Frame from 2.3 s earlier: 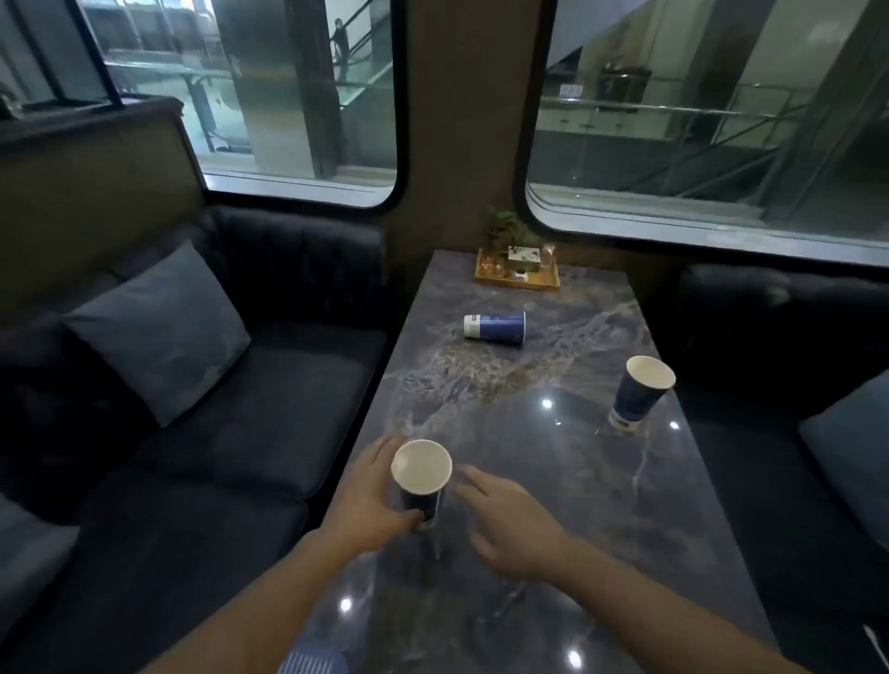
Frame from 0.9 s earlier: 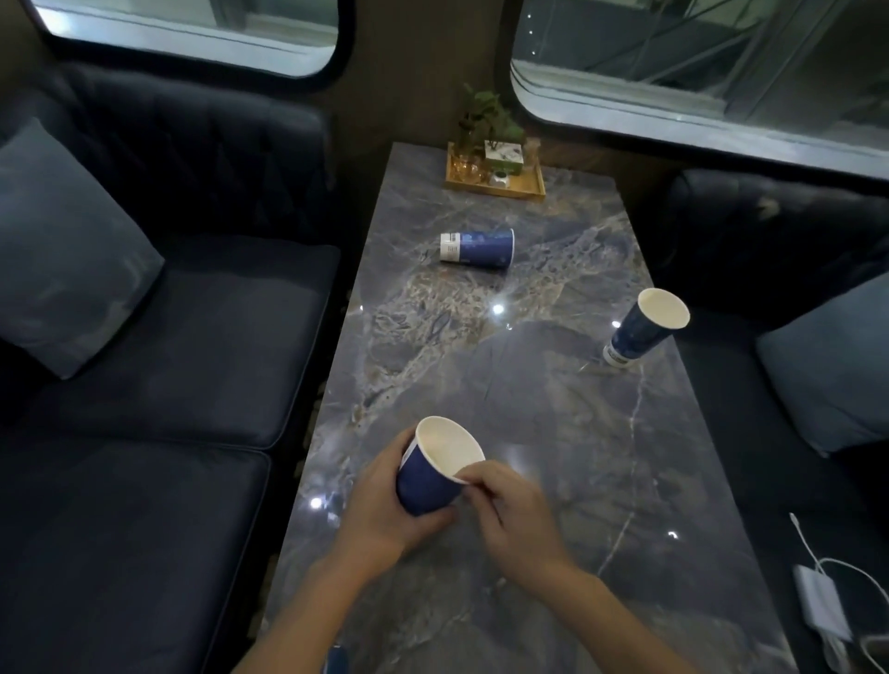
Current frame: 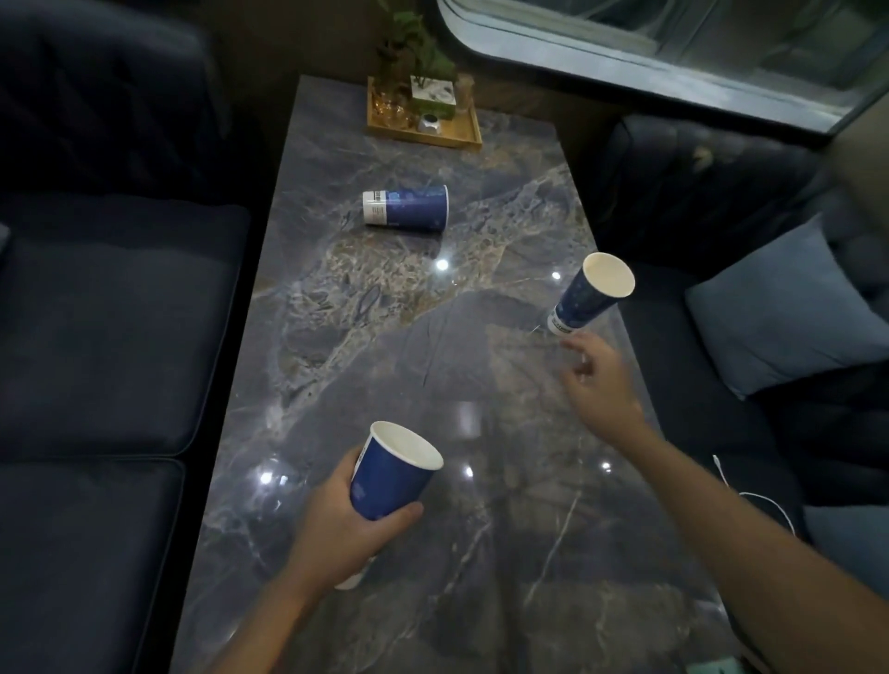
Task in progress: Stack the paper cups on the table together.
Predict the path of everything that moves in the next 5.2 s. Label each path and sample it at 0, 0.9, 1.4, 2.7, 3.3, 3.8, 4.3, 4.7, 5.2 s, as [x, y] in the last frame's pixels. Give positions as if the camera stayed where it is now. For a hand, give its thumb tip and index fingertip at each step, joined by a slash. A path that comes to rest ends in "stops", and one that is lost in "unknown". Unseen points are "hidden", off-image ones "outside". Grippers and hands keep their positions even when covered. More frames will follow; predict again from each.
blue paper cup: [388, 479] [381, 483] [383, 492] [380, 570] [398, 576] [400, 591] [394, 592] [390, 587] [362, 511]
blue paper cup: [589, 295] [593, 301] [544, 323] [447, 479] [433, 520] [434, 550] [432, 555] [433, 556] [400, 485]
left hand: [417, 512]/[393, 458] [410, 520]/[381, 452] [413, 529]/[379, 458] [415, 613]/[379, 529] [435, 623]/[401, 528] [432, 642]/[408, 551] [426, 648]/[405, 549] [419, 632]/[405, 534] [394, 546]/[375, 464]
right hand: [565, 372]/[558, 345] [585, 333]/[586, 322] [563, 347]/[561, 330] [506, 495]/[511, 484] [448, 553]/[472, 562] [447, 600]/[435, 491] [451, 627]/[414, 511] [437, 621]/[402, 508] [396, 520]/[377, 438]

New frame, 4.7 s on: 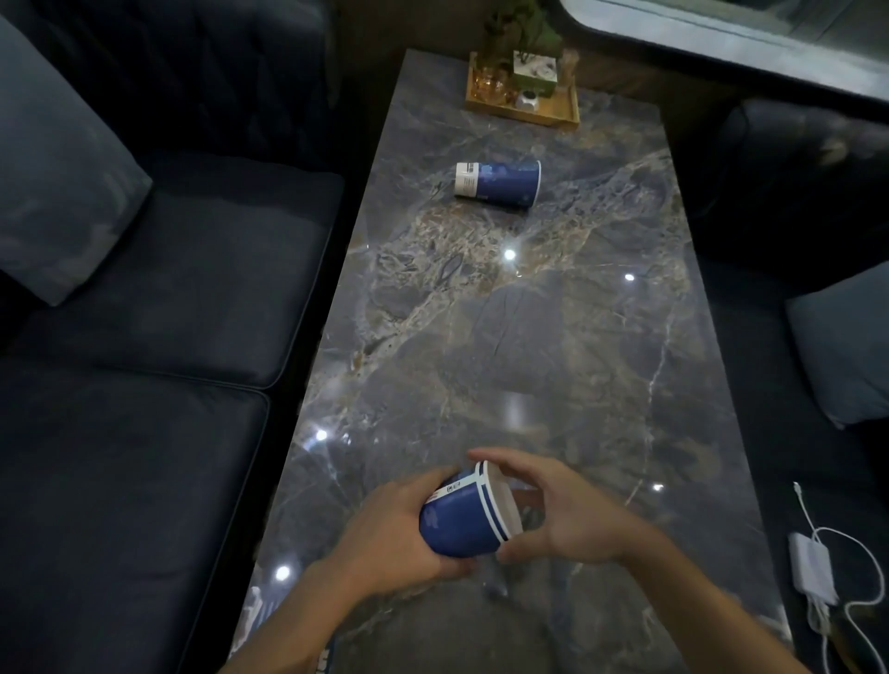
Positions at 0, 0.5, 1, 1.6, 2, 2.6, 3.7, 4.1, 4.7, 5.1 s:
blue paper cup: [456, 518] [434, 450] [434, 335] [436, 276] [427, 278] [418, 318] [390, 576] [397, 571] [414, 588] [423, 597]
blue paper cup: [493, 504] [467, 430] [454, 313] [453, 254] [442, 258] [435, 293] [417, 535] [425, 531] [446, 558] [460, 573]
blue paper cup: [499, 183] [499, 183] [499, 183] [499, 183] [498, 179] [511, 206] [530, 468] [524, 477] [506, 531] [509, 551]
left hand: [478, 561]/[473, 477] [461, 486]/[450, 411] [461, 361]/[434, 303] [460, 301]/[438, 251] [451, 303]/[427, 255] [443, 348]/[419, 289] [436, 636]/[391, 525] [439, 624]/[402, 527] [445, 644]/[427, 550] [448, 658]/[436, 552]
right hand: [498, 554]/[474, 450] [468, 460]/[455, 386] [514, 297]/[514, 289] [527, 204]/[539, 199] [529, 188]/[528, 190] [551, 224]/[545, 222] [593, 486]/[586, 500] [596, 487]/[598, 501] [556, 488]/[558, 503] [533, 493]/[533, 510]

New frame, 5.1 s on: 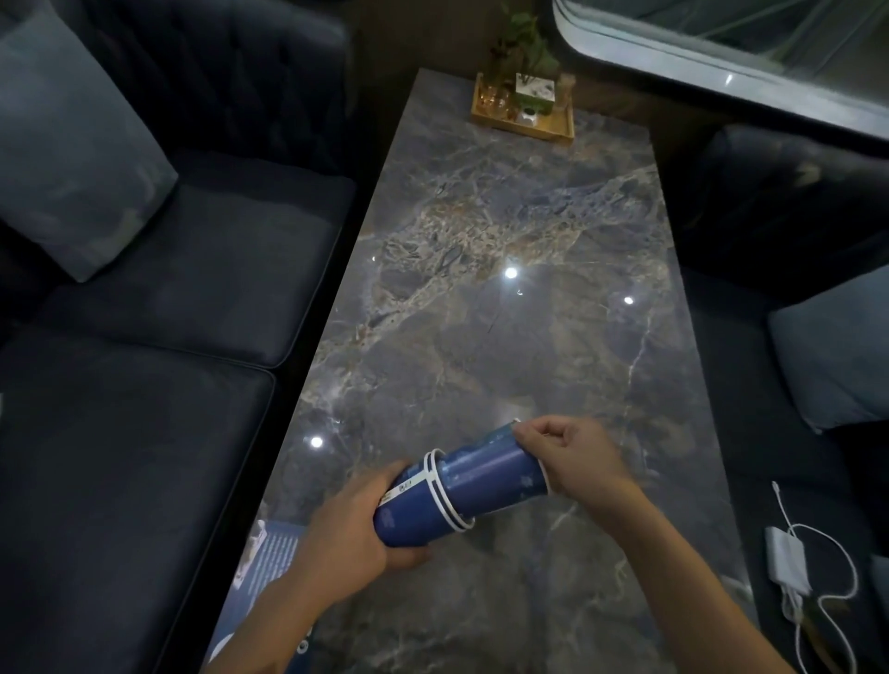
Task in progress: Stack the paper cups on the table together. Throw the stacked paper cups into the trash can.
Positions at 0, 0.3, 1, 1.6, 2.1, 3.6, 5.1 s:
blue paper cup: [414, 509] [407, 506] [432, 506] [434, 500] [453, 510] outside outside
blue paper cup: [447, 491] [439, 489] [474, 500] [466, 485] [487, 497] hidden hidden
blue paper cup: [490, 472] [478, 468] [502, 495] [482, 478] [497, 493] hidden hidden
left hand: [433, 562]/[427, 470] [423, 558]/[421, 473] [438, 562]/[433, 470] [451, 546]/[436, 453] [472, 559]/[456, 462] outside outside
right hand: [514, 427]/[512, 441] [508, 444]/[502, 438] [495, 442]/[504, 458] [492, 464]/[485, 449] [499, 478]/[491, 444] outside outside

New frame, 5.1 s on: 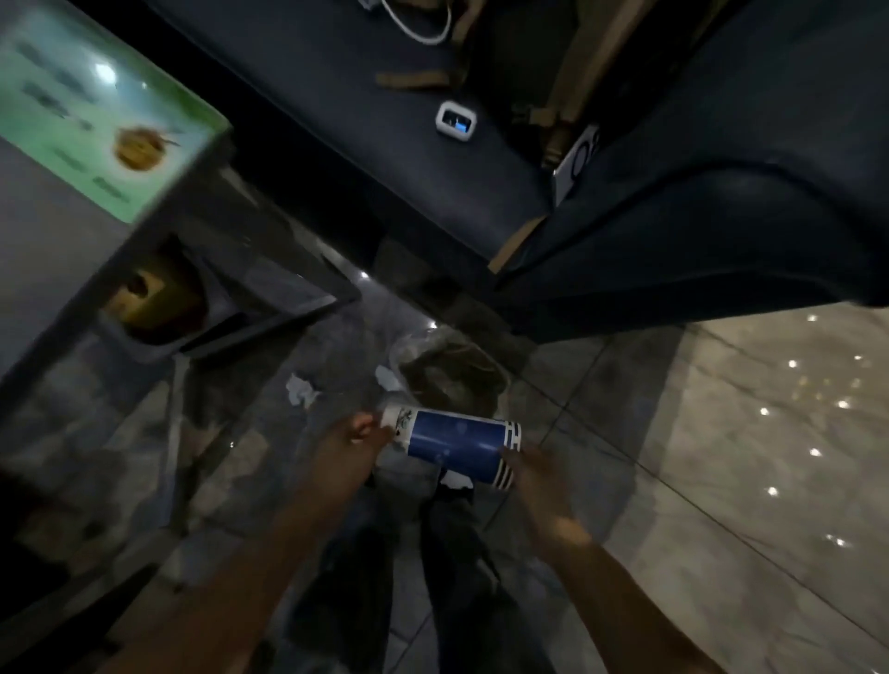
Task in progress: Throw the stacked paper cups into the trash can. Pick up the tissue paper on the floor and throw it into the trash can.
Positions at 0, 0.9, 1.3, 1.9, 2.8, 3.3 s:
blue paper cup: [449, 443] [455, 393] [459, 386] [449, 383] stops
left hand: [387, 431]/[390, 424] [426, 380]/[420, 368] [430, 376]/[425, 365] [415, 388]/[419, 386] [324, 482]/[320, 512] [315, 564]/[304, 556]
right hand: [501, 452]/[499, 446] [487, 411]/[482, 402] [490, 403]/[484, 397] [472, 393]/[468, 392] [419, 438]/[434, 442] [376, 487]/[367, 461]

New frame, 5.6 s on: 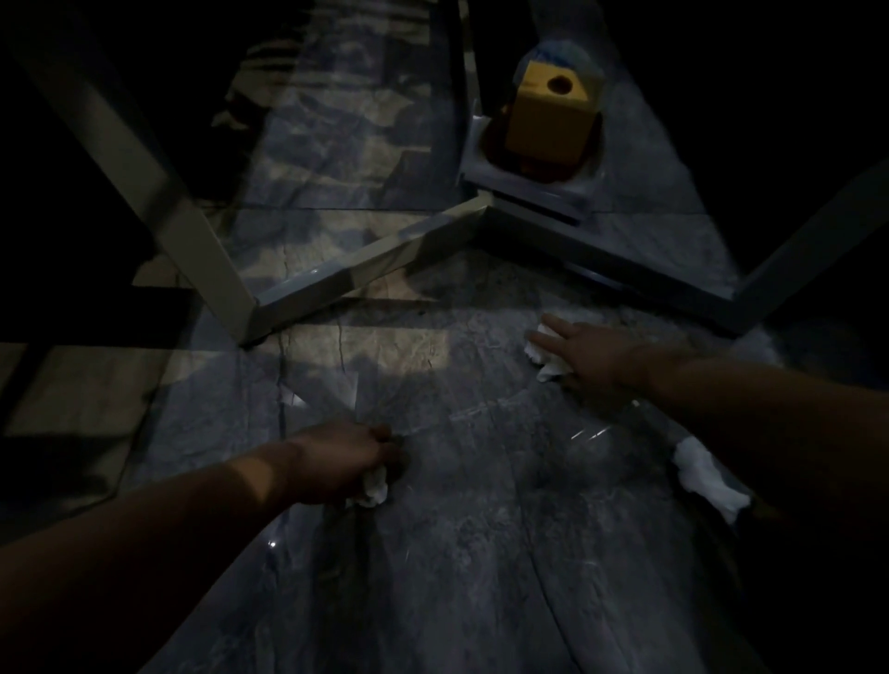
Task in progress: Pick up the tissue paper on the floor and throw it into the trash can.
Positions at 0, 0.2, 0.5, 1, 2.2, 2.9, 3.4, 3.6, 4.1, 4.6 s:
crumpled white tissue: [371, 486] [379, 474] [396, 453] [416, 436] [429, 397] [428, 398] [426, 399] [427, 392] [446, 391] [481, 396]
crumpled white tissue: [546, 354] [545, 356] [543, 381] [561, 391] [438, 346] [418, 362] [432, 378] [435, 372] [454, 374] [489, 379]
left hand: [375, 471]/[387, 456] [382, 463]/[398, 447] [386, 452]/[407, 439] [408, 428]/[439, 431] [435, 335]/[461, 385] [432, 327]/[464, 366] [441, 341]/[465, 376] [438, 343]/[451, 377] [464, 345]/[473, 377] [500, 350]/[507, 382]
right hand: [554, 380]/[530, 328] [559, 376]/[529, 337] [549, 389]/[552, 390] [565, 398]/[548, 379] [448, 355]/[443, 329] [424, 377]/[430, 365] [433, 366]/[432, 368] [475, 341]/[467, 356] [604, 365]/[599, 376] [659, 479]/[662, 424]

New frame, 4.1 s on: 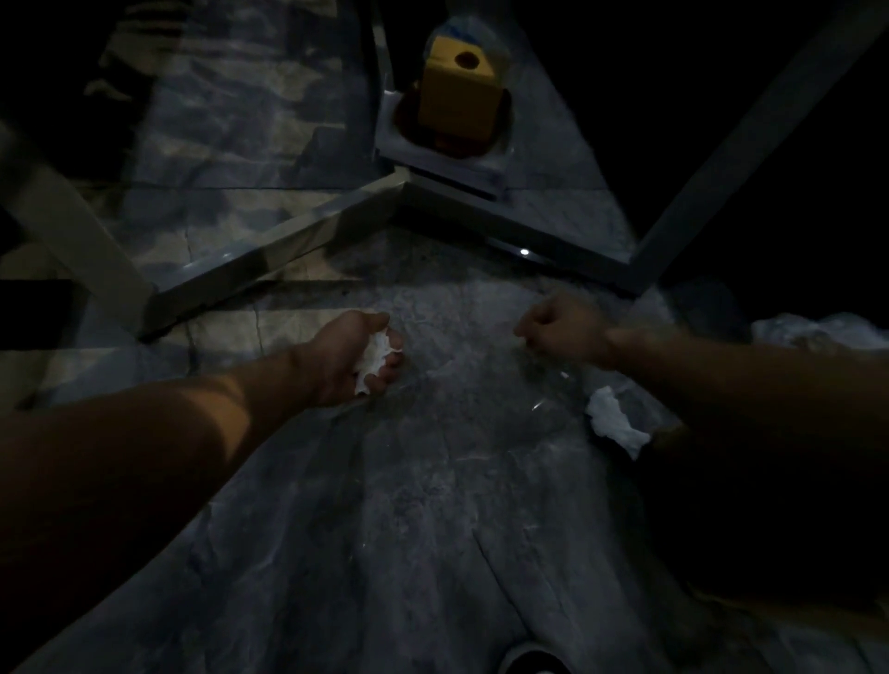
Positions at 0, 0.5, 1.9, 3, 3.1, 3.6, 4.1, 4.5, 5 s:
crumpled white tissue: [371, 366] [407, 366] [402, 363] [379, 352] [382, 352] [393, 350] [393, 345] [442, 317] [570, 334]
crumpled white tissue: [378, 347] [414, 349] [409, 346] [383, 332] [386, 331] [394, 330] [399, 329] hidden hidden
crumpled white tissue: [615, 422] [615, 422] hidden [508, 358] [498, 339] [440, 296] [471, 278] [607, 234] outside
left hand: [386, 318]/[395, 347] [422, 321]/[429, 349] [414, 318]/[424, 347] [388, 284]/[405, 333] [387, 283]/[408, 333] [399, 284]/[433, 332] [403, 284]/[421, 320] [446, 261]/[458, 298] [598, 279]/[603, 320]
right hand: [520, 327]/[517, 339] [574, 427]/[575, 378] [594, 451]/[576, 425] [504, 363]/[501, 352] [482, 332]/[494, 338] [440, 286]/[447, 310] [447, 287]/[450, 285] [562, 209]/[555, 260] [862, 195]/[822, 247]

